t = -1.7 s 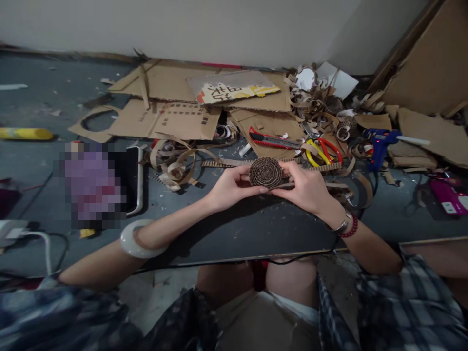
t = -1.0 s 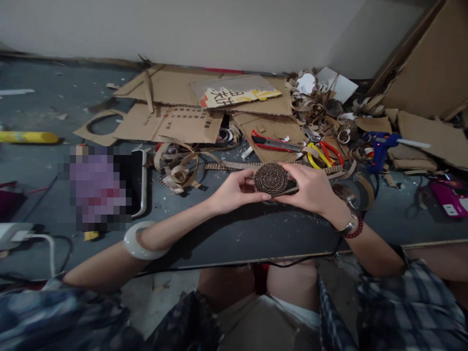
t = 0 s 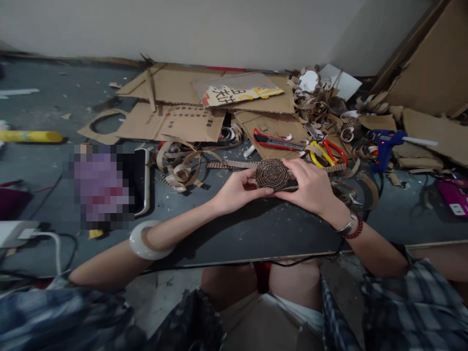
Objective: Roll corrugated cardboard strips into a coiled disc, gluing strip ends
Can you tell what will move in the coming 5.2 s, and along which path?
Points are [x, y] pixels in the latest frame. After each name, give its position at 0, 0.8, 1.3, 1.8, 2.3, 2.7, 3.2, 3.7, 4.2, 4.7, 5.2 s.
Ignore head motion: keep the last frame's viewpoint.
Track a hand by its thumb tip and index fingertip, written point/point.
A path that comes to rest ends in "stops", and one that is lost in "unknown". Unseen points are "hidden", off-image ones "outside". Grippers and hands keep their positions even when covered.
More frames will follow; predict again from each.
coiled corrugated cardboard disc: [272, 175] [272, 178] [271, 188] [270, 174] [271, 185] [274, 181] [269, 185] [272, 178] [268, 182] [264, 183] [264, 182]
left hand: [274, 194]/[271, 179] [272, 197]/[272, 179] [268, 208]/[268, 195] [269, 195]/[270, 176] [268, 205]/[268, 192] [268, 198]/[271, 188] [268, 202]/[269, 194] [267, 198]/[260, 155] [263, 187]/[269, 178] stops
right hand: [273, 192]/[279, 163] [273, 194]/[284, 171] [281, 205]/[274, 172] [275, 193]/[283, 168] [279, 206]/[276, 164] [272, 206]/[279, 168] [277, 206]/[276, 169] [276, 188]/[284, 171] [282, 174]/[285, 174] [301, 153]/[298, 170] [279, 183]/[274, 173]

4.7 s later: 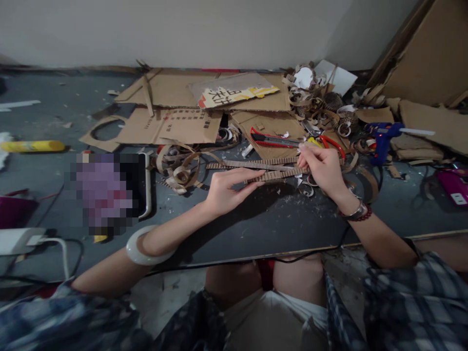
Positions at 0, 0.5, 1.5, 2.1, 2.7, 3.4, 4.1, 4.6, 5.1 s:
corrugated cardboard strip: [332, 164] [332, 164] [299, 160] [308, 152] [313, 158] [310, 162] [352, 135] [338, 153] [320, 155]
left hand: [262, 184]/[266, 174] [260, 182]/[266, 173] [254, 174]/[255, 168] [260, 182]/[262, 175] [263, 188]/[264, 185] [265, 189]/[263, 188] [265, 190]/[265, 189] stops
right hand: [299, 149]/[297, 167] [278, 179]/[273, 170] [289, 171]/[280, 168] [306, 156]/[298, 151] [291, 166]/[276, 163] [291, 184]/[274, 186] [341, 135]/[356, 123] [375, 122]/[364, 119] [355, 124]/[359, 106]

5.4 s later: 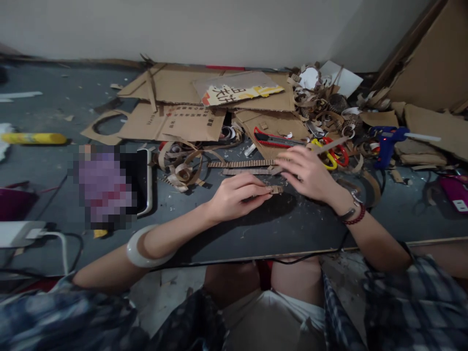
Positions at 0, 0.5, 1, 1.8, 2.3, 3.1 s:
corrugated cardboard strip: [311, 154] [312, 157] [299, 172] [298, 164] [304, 158] [297, 144]
right hand: [289, 173]/[277, 164] [287, 173]/[282, 174] [294, 172]/[280, 166] [297, 174]/[279, 170] [299, 161]/[284, 164] [288, 177]/[274, 169]

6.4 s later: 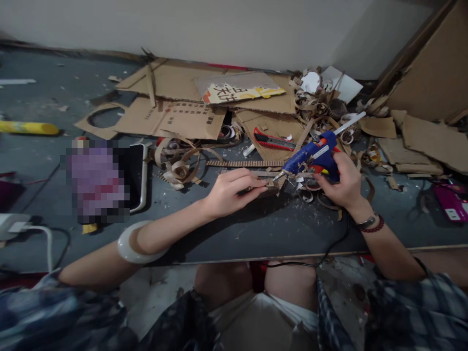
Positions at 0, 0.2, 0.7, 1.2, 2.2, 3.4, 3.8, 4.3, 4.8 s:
corrugated cardboard strip: [298, 146] [298, 146] [299, 146] [296, 153] [297, 154] [300, 147] [310, 156] [302, 184] [299, 183]
blue hot glue gun: [316, 156] [314, 156] [315, 157] [428, 129] [390, 154] [384, 157] stops
right hand: [311, 176]/[323, 153] [314, 176]/[322, 153] [315, 174]/[323, 152] [386, 141]/[384, 145] [372, 161]/[392, 173] [284, 180]/[277, 179] [307, 165]/[310, 164] [292, 190]/[276, 188] [291, 191]/[273, 186]

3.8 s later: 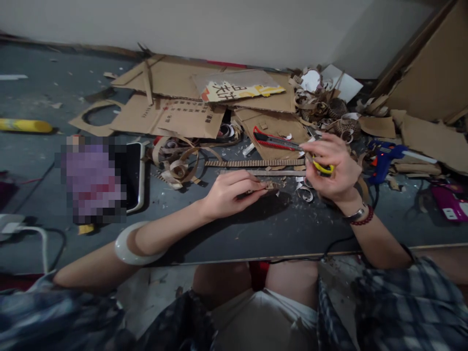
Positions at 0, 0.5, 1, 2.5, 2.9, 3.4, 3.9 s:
corrugated cardboard strip: [311, 156] [302, 183] [299, 183] stops
right hand: [307, 165]/[310, 163] [292, 190]/[276, 188] [291, 190]/[273, 186] [290, 191]/[277, 188] [288, 192]/[276, 187] [291, 188]/[278, 185] [289, 192]/[275, 187]

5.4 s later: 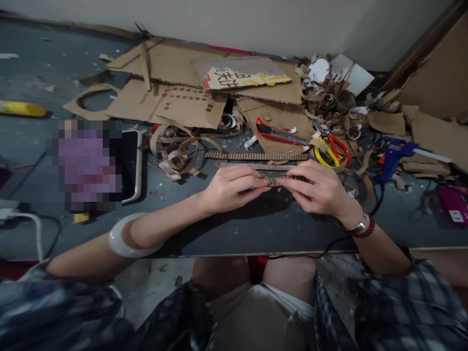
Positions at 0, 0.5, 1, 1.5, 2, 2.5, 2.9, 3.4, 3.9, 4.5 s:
corrugated cardboard strip: [302, 178] [302, 178] [303, 176] [307, 174] [309, 171] [310, 169] [302, 169] [308, 166] stops
left hand: [268, 189]/[267, 188] [268, 189]/[267, 187] [268, 188]/[266, 187] [267, 186]/[265, 185] [268, 185]/[265, 185] [268, 185]/[266, 185] [266, 184]/[265, 183] [265, 181]/[266, 178] [266, 183]/[266, 179] [267, 185]/[264, 182]
right hand: [292, 188]/[280, 183] [292, 187]/[277, 182] [288, 189]/[274, 183] [288, 186]/[273, 181] [289, 184]/[273, 180] [288, 184]/[274, 179] [304, 202]/[284, 199] [335, 298]/[309, 320] [295, 239]/[275, 243] [283, 184]/[274, 183]

